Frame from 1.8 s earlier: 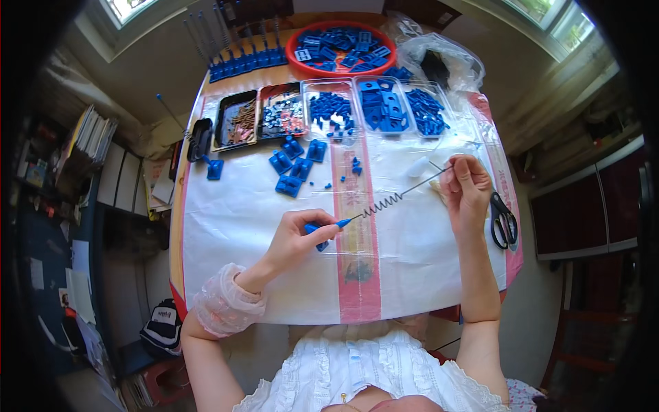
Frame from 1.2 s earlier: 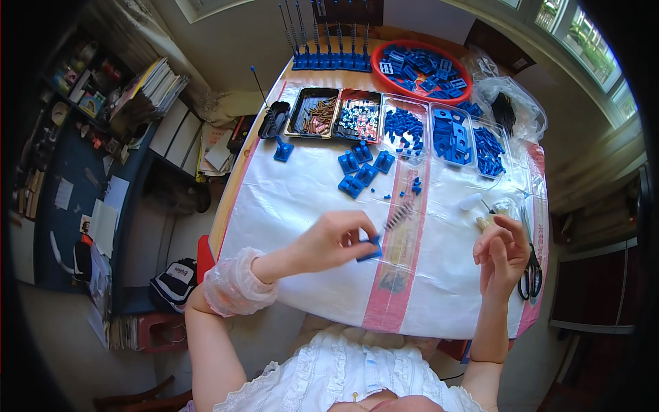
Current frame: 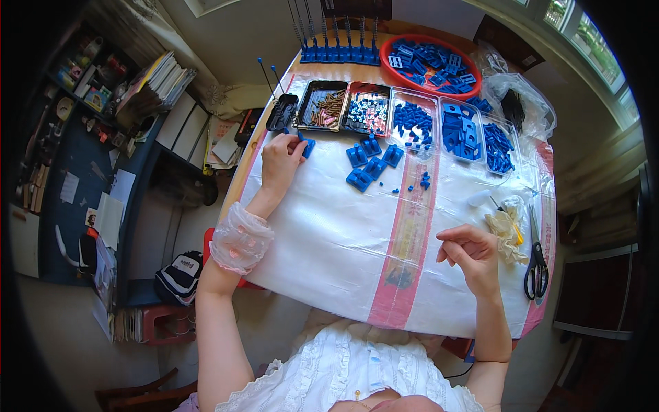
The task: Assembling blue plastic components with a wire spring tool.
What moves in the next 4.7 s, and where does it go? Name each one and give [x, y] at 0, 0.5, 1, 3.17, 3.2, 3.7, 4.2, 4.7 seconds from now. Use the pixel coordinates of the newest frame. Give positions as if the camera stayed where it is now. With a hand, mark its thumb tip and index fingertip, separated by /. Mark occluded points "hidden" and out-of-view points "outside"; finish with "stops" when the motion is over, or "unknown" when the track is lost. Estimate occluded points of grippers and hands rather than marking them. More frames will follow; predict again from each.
blue rectangular plastic base: [359, 179] [359, 179] [359, 179] [402, 218] stops
black coiled wire rod: hidden hidden hidden hidden hidden [531, 121] [475, 191] [442, 183]
left hand: [306, 143]/[300, 144] [305, 140]/[298, 145] [343, 169]/[337, 164] [397, 221]/[398, 214] [397, 221]/[398, 214] [398, 219]/[399, 212] stops
right hand: [445, 245]/[438, 237] [440, 247]/[433, 240] [438, 247]/[431, 238] [518, 111]/[523, 107] [519, 110]/[524, 107] [543, 137]/[544, 141] [451, 205]/[453, 201] [419, 200]/[425, 196]

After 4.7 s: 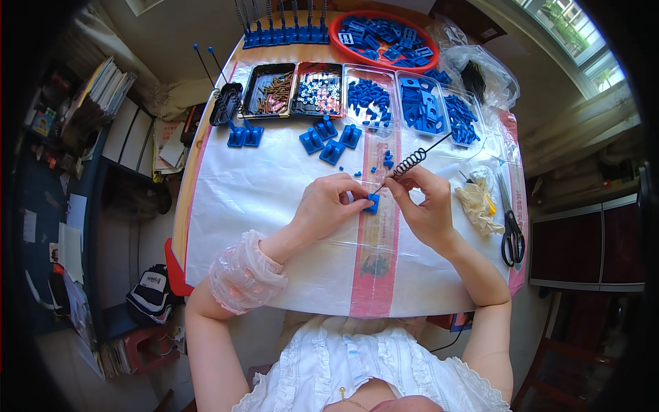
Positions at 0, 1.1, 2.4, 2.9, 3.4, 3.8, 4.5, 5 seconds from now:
black coiled wire rod: [410, 162] [400, 169] [483, 202] [482, 209] [482, 208] [471, 213] [479, 199] [470, 195]
left hand: [368, 202]/[365, 196] [366, 204]/[363, 197] [383, 210]/[385, 206] [392, 227]/[395, 223] [395, 226]/[399, 223] [396, 227]/[398, 224] [382, 207]/[384, 200] [357, 210]/[357, 191]
right hand: [386, 182]/[392, 177] [383, 186]/[391, 185] [439, 208]/[444, 204] [439, 216]/[443, 212] [440, 217]/[443, 215] [436, 219]/[437, 219] [441, 210]/[443, 206] [433, 209]/[437, 205]

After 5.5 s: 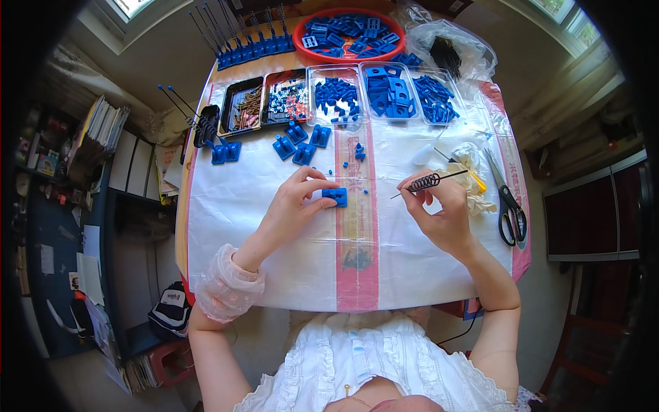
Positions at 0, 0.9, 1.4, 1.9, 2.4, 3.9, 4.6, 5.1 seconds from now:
black coiled wire rod: [424, 182] [414, 189] [382, 206] [335, 183] [321, 173] [306, 180] stops
small white glue bottle: [423, 154] [423, 154] [423, 154] [423, 154] [424, 156] [453, 186] [449, 189] [448, 189]
left hand: [331, 201]/[337, 186] [331, 194]/[338, 190] [367, 228]/[368, 188] [335, 188]/[335, 173] [318, 174]/[319, 165] [300, 175]/[299, 172] [298, 174]/[301, 174] unknown
right hand: [405, 193]/[408, 192] [403, 196]/[409, 195] [393, 204]/[399, 203] [451, 177]/[458, 160] [424, 164]/[431, 150] [459, 177]/[456, 182] [453, 181]/[454, 185] [453, 181]/[454, 186]

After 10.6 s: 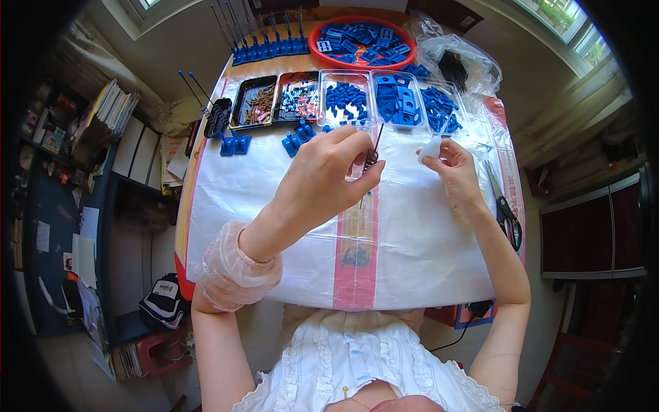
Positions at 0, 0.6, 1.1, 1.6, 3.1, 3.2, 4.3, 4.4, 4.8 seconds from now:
black coiled wire rod: [371, 160] [368, 157] [373, 155] [389, 160] [414, 149] [414, 149] [439, 145] [437, 149] [437, 168]
small white glue bottle: [430, 151] [427, 156] [416, 156] stops
tiny blue plastic cap: [368, 192] [368, 192] [368, 192] [368, 192] [368, 192] [368, 193] [376, 214] stops
left hand: [377, 166]/[363, 159] [377, 165]/[362, 158] [379, 162]/[366, 154] [394, 165]/[380, 157] [351, 207]/[358, 196] [354, 204]/[363, 194] [373, 221]/[374, 215] stops
right hand: [422, 159]/[425, 148] [412, 163]/[425, 151] [420, 164]/[431, 141] [381, 197]/[383, 189] [393, 182]/[395, 178] [394, 182]/[395, 179] [406, 178]/[407, 177] [402, 182]/[403, 179] [395, 197]/[399, 190]

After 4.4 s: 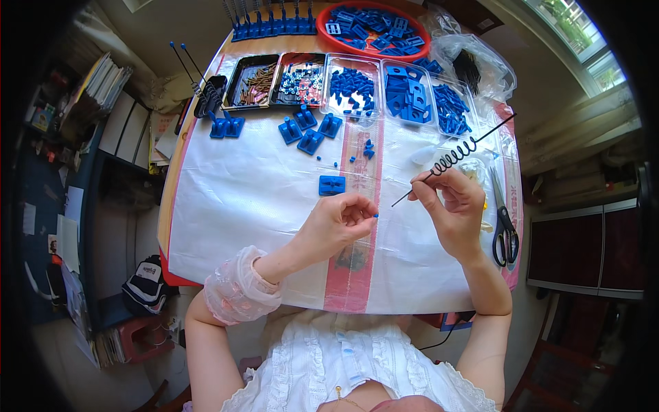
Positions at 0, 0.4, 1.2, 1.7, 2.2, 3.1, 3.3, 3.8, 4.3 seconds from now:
black coiled wire rod: [454, 156] [452, 176] [440, 182] [438, 182] [437, 182] [439, 182] [439, 181] [436, 183] [434, 183]
right hand: [412, 186]/[414, 184] [403, 202]/[408, 195] [402, 205]/[401, 201] [393, 208]/[400, 201] stops

